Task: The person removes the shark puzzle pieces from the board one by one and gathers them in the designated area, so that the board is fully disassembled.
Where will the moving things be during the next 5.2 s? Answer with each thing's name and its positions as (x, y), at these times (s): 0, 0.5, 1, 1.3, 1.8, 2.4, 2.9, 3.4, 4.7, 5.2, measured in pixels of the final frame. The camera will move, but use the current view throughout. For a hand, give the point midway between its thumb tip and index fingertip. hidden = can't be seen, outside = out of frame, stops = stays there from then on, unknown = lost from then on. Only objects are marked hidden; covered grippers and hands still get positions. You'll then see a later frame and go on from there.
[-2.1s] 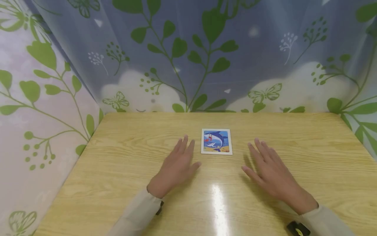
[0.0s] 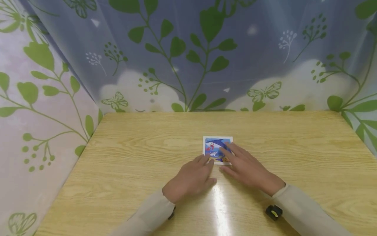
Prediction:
blue corner puzzle piece with shark nose: (210, 142) (210, 145) (209, 145) (209, 145) (209, 145) (209, 145) (209, 145) (209, 145) (207, 143) (191, 141)
left hand: (213, 166) (213, 169) (209, 156) (206, 149) (207, 145) (208, 148) (208, 148) (206, 147) (203, 140) (188, 138)

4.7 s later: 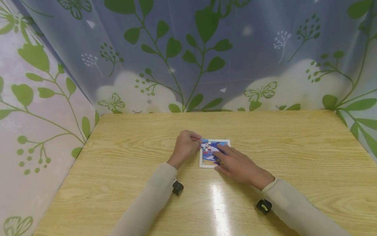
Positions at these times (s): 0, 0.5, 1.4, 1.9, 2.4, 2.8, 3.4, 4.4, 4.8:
blue corner puzzle piece with shark nose: (204, 143) (188, 141) (179, 144) stops
red and blue edge puzzle piece: (207, 153) (207, 153) (207, 153) (207, 153) (207, 153) (207, 152) (207, 152) (205, 150) (190, 149)
left hand: (200, 140) (185, 138) (176, 141) (188, 143) (203, 149) (204, 151) (204, 151) (200, 144) (188, 144)

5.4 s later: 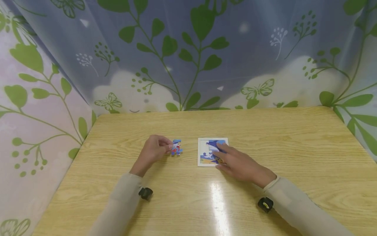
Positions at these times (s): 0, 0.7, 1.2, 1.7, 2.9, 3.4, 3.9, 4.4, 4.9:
yellow and blue corner puzzle piece: (205, 159) (205, 159) (205, 159) (205, 159) (206, 158) (206, 158) (205, 158) (200, 157) (187, 158)
left hand: (173, 145) (173, 149) (174, 148) (182, 148) (202, 157) (202, 157) (201, 154) (196, 152) (184, 154)

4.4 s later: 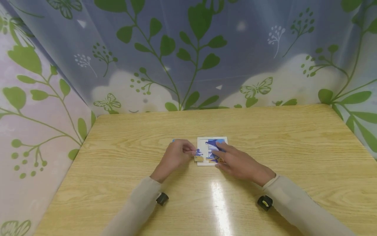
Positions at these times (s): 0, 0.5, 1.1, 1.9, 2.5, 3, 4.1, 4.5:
yellow and blue corner puzzle piece: (199, 156) (186, 157) (176, 161) stops
left hand: (195, 151) (184, 153) (175, 157) (172, 159) (183, 151) (200, 145) (206, 142) (205, 142)

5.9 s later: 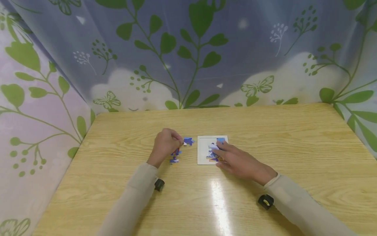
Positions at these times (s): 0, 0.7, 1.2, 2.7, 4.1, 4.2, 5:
light blue and white puzzle piece: (212, 148) (216, 149) (219, 150) (219, 150) (186, 151) stops
left hand: (183, 141) (187, 140) (210, 144) (215, 147) (184, 146) stops
right hand: (214, 155) (219, 156) (223, 160) stops

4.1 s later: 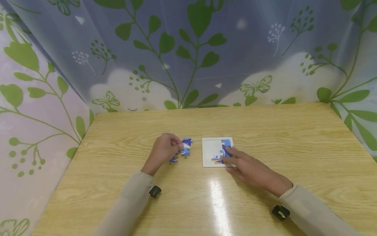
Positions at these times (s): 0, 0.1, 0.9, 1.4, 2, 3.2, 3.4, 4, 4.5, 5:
blue and yellow puzzle piece with shark tail: (217, 160) (217, 160) (217, 160) (217, 160) (218, 160) (218, 160) (218, 159) (216, 159) (216, 159) (199, 156)
left hand: (183, 146) (183, 146) (184, 147) (196, 149) (212, 155) (213, 154) (213, 153) (212, 154) (211, 154) (195, 152)
right hand: (223, 161) (223, 161) (223, 161) (223, 161) (223, 161) (223, 160) (223, 161) (225, 161) (226, 162) (231, 162)

